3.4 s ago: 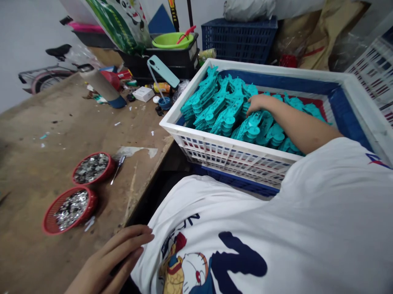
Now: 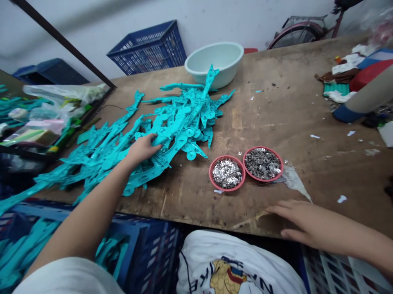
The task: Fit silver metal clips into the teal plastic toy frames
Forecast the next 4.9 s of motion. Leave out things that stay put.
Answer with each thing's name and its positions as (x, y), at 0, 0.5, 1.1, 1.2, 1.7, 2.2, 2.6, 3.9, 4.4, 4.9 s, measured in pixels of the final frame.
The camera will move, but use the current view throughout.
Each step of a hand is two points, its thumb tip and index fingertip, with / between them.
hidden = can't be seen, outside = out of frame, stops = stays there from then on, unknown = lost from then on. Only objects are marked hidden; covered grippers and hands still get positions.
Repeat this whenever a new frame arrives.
teal plastic toy frame: (165, 135) (173, 124) (231, 203) (234, 201) (235, 196) (239, 198) (237, 194) (228, 200) stops
left hand: (161, 144)/(157, 138) (153, 131)/(146, 143) (217, 201)/(218, 199) (227, 214)/(231, 209) (227, 219)/(238, 211) (232, 216)/(243, 209) (231, 219)/(243, 211) (225, 172)/(226, 169) (227, 172)/(227, 167) (225, 169)/(226, 164)
right hand: (281, 231)/(263, 212) (291, 212)/(273, 210) (274, 162)/(268, 160) (274, 163)/(269, 161) (275, 156)/(270, 154) (273, 156)/(272, 156) (273, 157)/(270, 155) (252, 195)/(251, 195) (252, 199)/(252, 198) (259, 188)/(253, 185)

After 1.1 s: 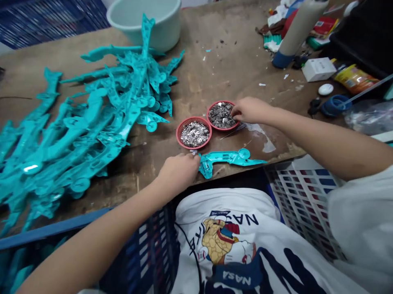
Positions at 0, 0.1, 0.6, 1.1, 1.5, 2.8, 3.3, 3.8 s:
teal plastic toy frame: (206, 163) (209, 160) (209, 156) (212, 155) (211, 154) (203, 161) stops
left hand: (192, 163)/(194, 163) (204, 171)/(208, 167) (206, 176)/(215, 167) (209, 171)/(218, 164) (210, 175)/(219, 166) (194, 137)/(195, 135) (195, 134)/(195, 133) (193, 133)/(194, 132)
right hand: (235, 115)/(230, 116) (235, 116)/(231, 118) (233, 109)/(230, 109) (232, 110)/(231, 110) (232, 110)/(230, 109) (223, 149)/(223, 150) (223, 152)/(224, 152) (226, 139)/(222, 140)

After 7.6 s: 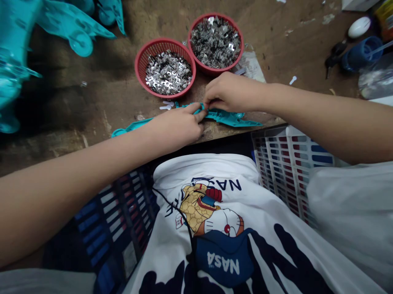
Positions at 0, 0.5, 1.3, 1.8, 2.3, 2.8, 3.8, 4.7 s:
small thin screwdriver: (238, 73) (238, 73) (219, 100) (214, 103) (213, 104) (219, 73) (217, 69) (216, 87)
right hand: (209, 105)/(203, 112) (205, 107)/(205, 110) (228, 101)/(227, 102) (223, 100)/(222, 104) (226, 107)/(222, 112) (215, 90)/(203, 87) (216, 82)/(211, 79) (218, 111)/(217, 112)

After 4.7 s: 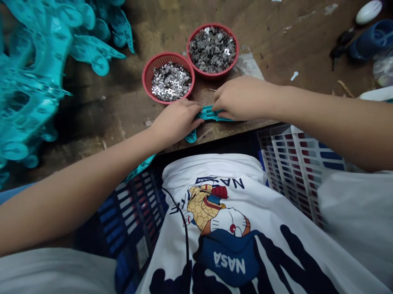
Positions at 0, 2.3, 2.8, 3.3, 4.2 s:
teal plastic toy frame: (195, 121) (202, 152) (202, 152) (204, 163) hidden
small thin screwdriver: (215, 91) hidden (232, 74) stops
right hand: (217, 113)/(218, 113) (221, 102)/(221, 100) unknown

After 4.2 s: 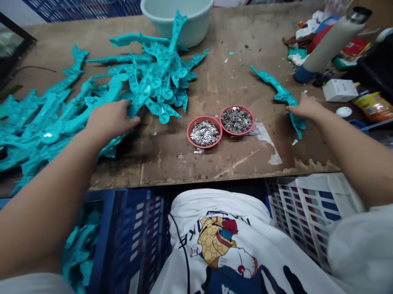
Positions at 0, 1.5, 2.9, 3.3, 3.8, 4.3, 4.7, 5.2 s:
teal plastic toy frame: hidden (228, 164) (220, 158) (220, 157) (220, 156) (220, 156) (219, 156) (211, 162)
left hand: (138, 112)/(128, 112) (208, 176)/(220, 175) (204, 140)/(207, 139) (203, 139)/(205, 137) (206, 138)/(210, 134) (210, 140)/(210, 135) (214, 138)/(211, 132) (224, 145)/(212, 134)

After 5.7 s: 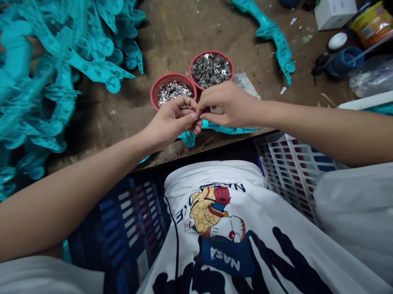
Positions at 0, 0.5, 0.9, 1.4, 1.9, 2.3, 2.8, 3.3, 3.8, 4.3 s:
teal plastic toy frame: (189, 136) (189, 136) (189, 136) (189, 136) (189, 136) (189, 136) (189, 136) (189, 136) (203, 126) (202, 124)
silver metal clip: hidden hidden hidden hidden hidden hidden (181, 87) (196, 109) hidden hidden
left hand: (207, 115)/(195, 111) (186, 110)/(182, 110) (173, 102)/(169, 103) (171, 96)/(172, 99) (171, 101)/(174, 102) (175, 102)/(175, 106) (185, 93)/(178, 95) (206, 115)/(200, 122) (204, 139)/(212, 132) (202, 135)/(210, 131)
right hand: (197, 115)/(192, 118) (200, 116)/(194, 115) (207, 119)/(202, 122) (207, 108)/(203, 111) (208, 106)/(204, 108) (209, 104)/(205, 108) (202, 101)/(185, 97) (200, 110)/(189, 112) (205, 118)/(205, 121) (205, 119)/(207, 122)

